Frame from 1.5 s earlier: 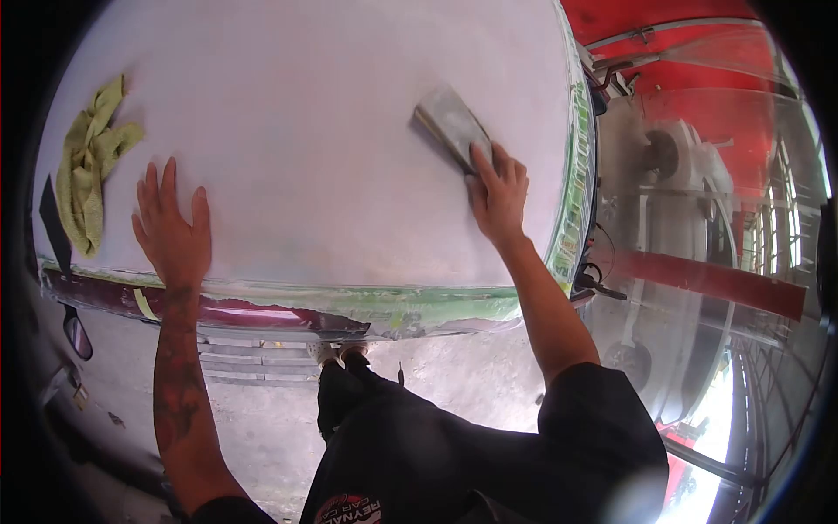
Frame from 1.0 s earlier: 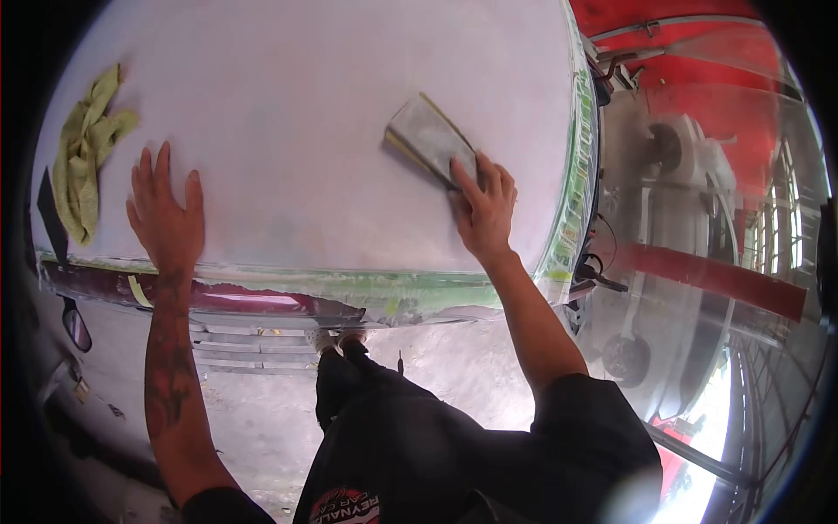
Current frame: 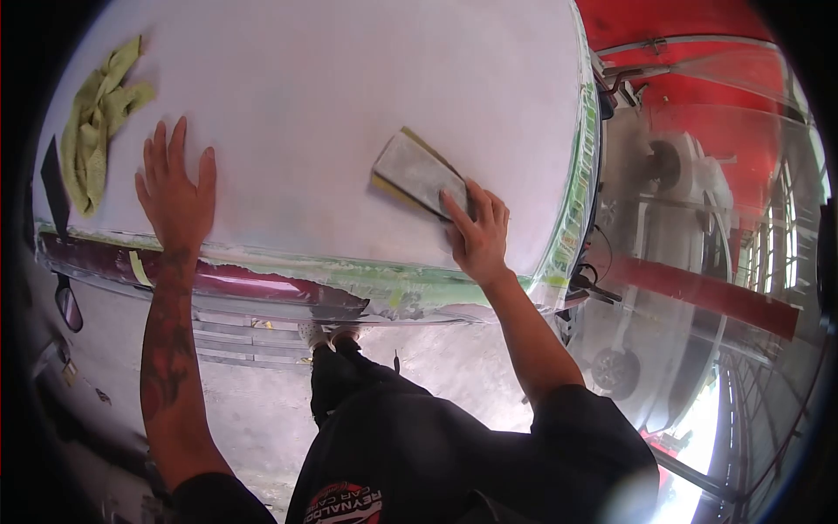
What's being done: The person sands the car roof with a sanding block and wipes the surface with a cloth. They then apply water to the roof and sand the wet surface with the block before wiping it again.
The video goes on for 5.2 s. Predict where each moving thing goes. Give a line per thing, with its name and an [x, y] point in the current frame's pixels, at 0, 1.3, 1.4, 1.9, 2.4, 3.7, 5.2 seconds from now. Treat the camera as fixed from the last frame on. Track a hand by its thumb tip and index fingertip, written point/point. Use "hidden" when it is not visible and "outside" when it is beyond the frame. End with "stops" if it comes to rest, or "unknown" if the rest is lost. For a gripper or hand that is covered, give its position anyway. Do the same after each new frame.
sanding block with sandpaper: [433, 185] [477, 38] [441, 98] [401, 48] [368, 29] [378, 121] [481, 95]
right hand: [453, 212]/[445, 180] [469, 79]/[472, 52] [445, 143]/[444, 108] [411, 97]/[400, 63] [384, 77]/[368, 43] [406, 147]/[382, 110] [482, 136]/[487, 104]

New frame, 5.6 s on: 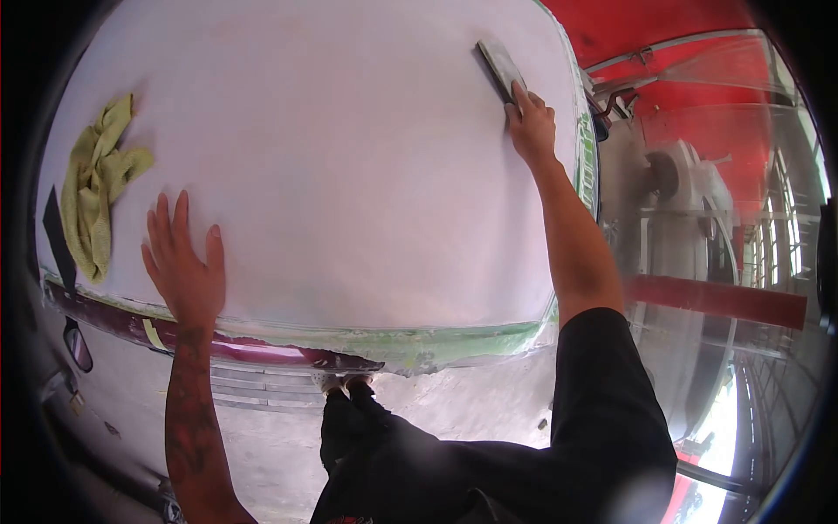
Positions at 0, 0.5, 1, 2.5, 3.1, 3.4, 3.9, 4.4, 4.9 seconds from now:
sanding block with sandpaper: [509, 83] [510, 95] [516, 118] [492, 186] [499, 150] [506, 133] [504, 128] [494, 103] [455, 73]
right hand: [509, 115]/[513, 92] [509, 131]/[515, 105] [515, 152]/[521, 126] [494, 212]/[499, 176] [500, 181]/[507, 148] [504, 172]/[511, 143] [502, 167]/[506, 139] [492, 143]/[496, 113] [458, 117]/[459, 87]

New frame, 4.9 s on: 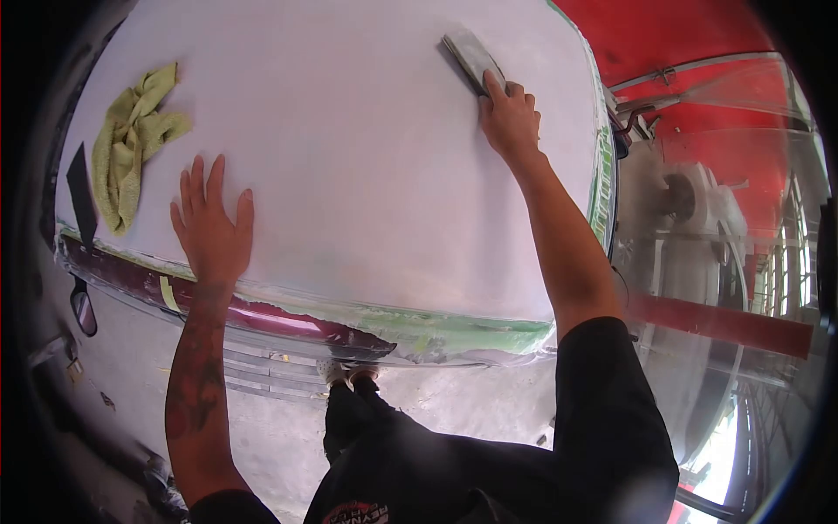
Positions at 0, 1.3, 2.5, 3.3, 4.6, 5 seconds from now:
sanding block with sandpaper: [484, 76] [453, 197] [440, 76] [422, 210] [499, 92] [505, 170]
right hand: [485, 117]/[488, 89] [451, 235]/[464, 194] [437, 106]/[436, 79] [439, 231]/[423, 198] [498, 122]/[500, 99] [514, 201]/[511, 174]

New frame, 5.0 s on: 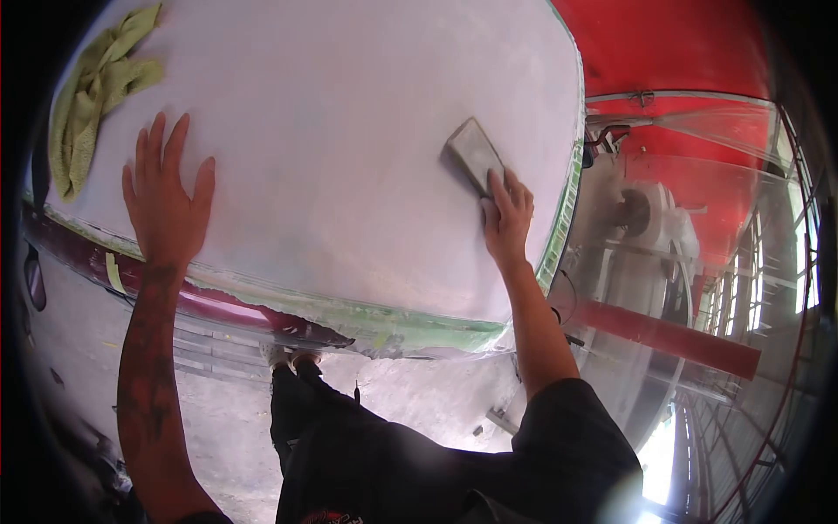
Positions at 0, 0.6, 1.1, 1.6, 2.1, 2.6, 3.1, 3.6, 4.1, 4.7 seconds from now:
sanding block with sandpaper: [484, 169] [513, 120] [477, 148] [438, 170] [394, 203] [454, 276] [474, 207] [491, 134] [507, 87] [486, 111]
right hand: [488, 201]/[491, 174] [506, 147]/[514, 122] [475, 178]/[482, 148] [443, 197]/[446, 162] [411, 227]/[397, 196] [469, 282]/[457, 260] [488, 233]/[479, 205] [501, 169]/[497, 140] [511, 116]/[512, 90] [491, 143]/[491, 116]

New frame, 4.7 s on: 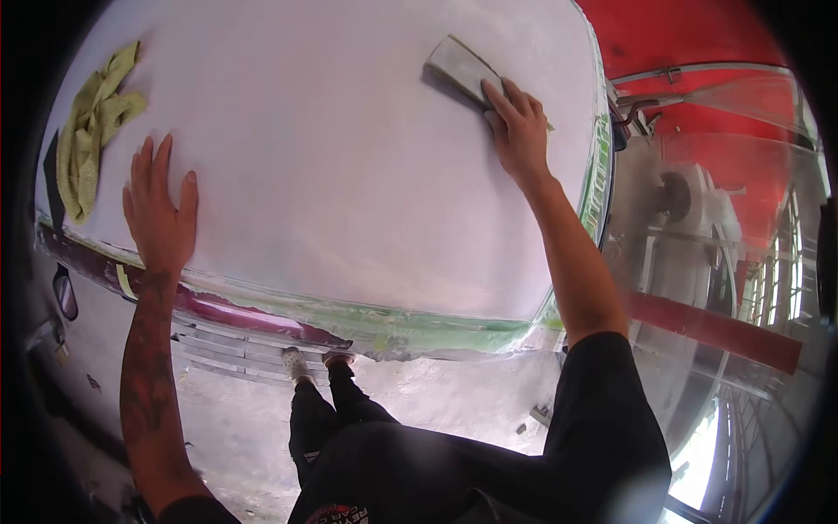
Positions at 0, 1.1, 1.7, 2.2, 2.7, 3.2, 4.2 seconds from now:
sanding block with sandpaper: [479, 86] [379, 61] [353, 126] [349, 74] [358, 33] [380, 24] [474, 76]
right hand: [492, 121]/[485, 91] [398, 99]/[379, 66] [380, 167]/[353, 133] [379, 119]/[356, 85] [386, 67]/[362, 39] [402, 67]/[383, 39] [487, 117]/[481, 88]

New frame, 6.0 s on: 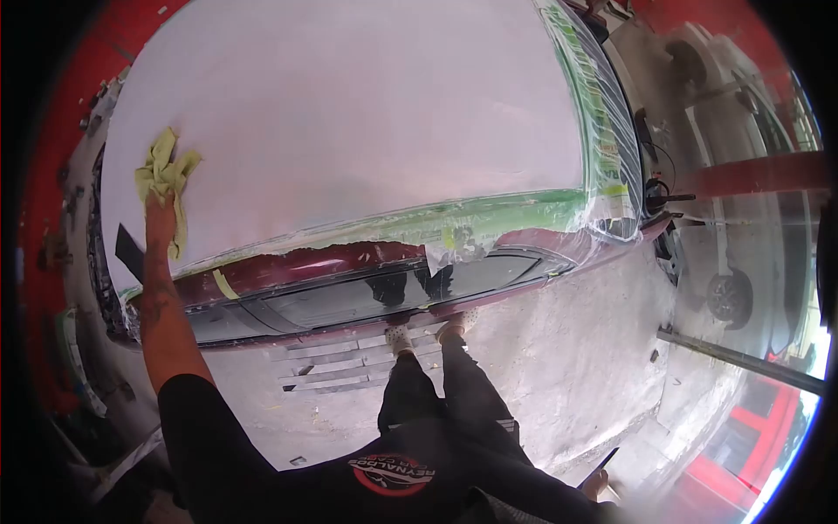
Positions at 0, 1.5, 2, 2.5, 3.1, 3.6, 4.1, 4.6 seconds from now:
sanding block with sandpaper: [596, 473] [625, 338] [582, 182] stops
yellow-green cloth: [166, 179] [671, 259] [315, 140] [240, 137] [551, 84] [560, 55] [244, 85] [457, 8]
left hand: [164, 194]/[153, 190] [668, 216]/[658, 207] [203, 70]/[236, 72] [235, 137]/[199, 129] [547, 89]/[544, 64] [512, 29]/[511, 25] [239, 81]/[206, 82] [453, 4]/outside
right hand: [604, 460]/[607, 461] [637, 339]/[631, 332] [594, 179]/[594, 174] [585, 183]/[592, 175] [586, 185]/[591, 178] stops

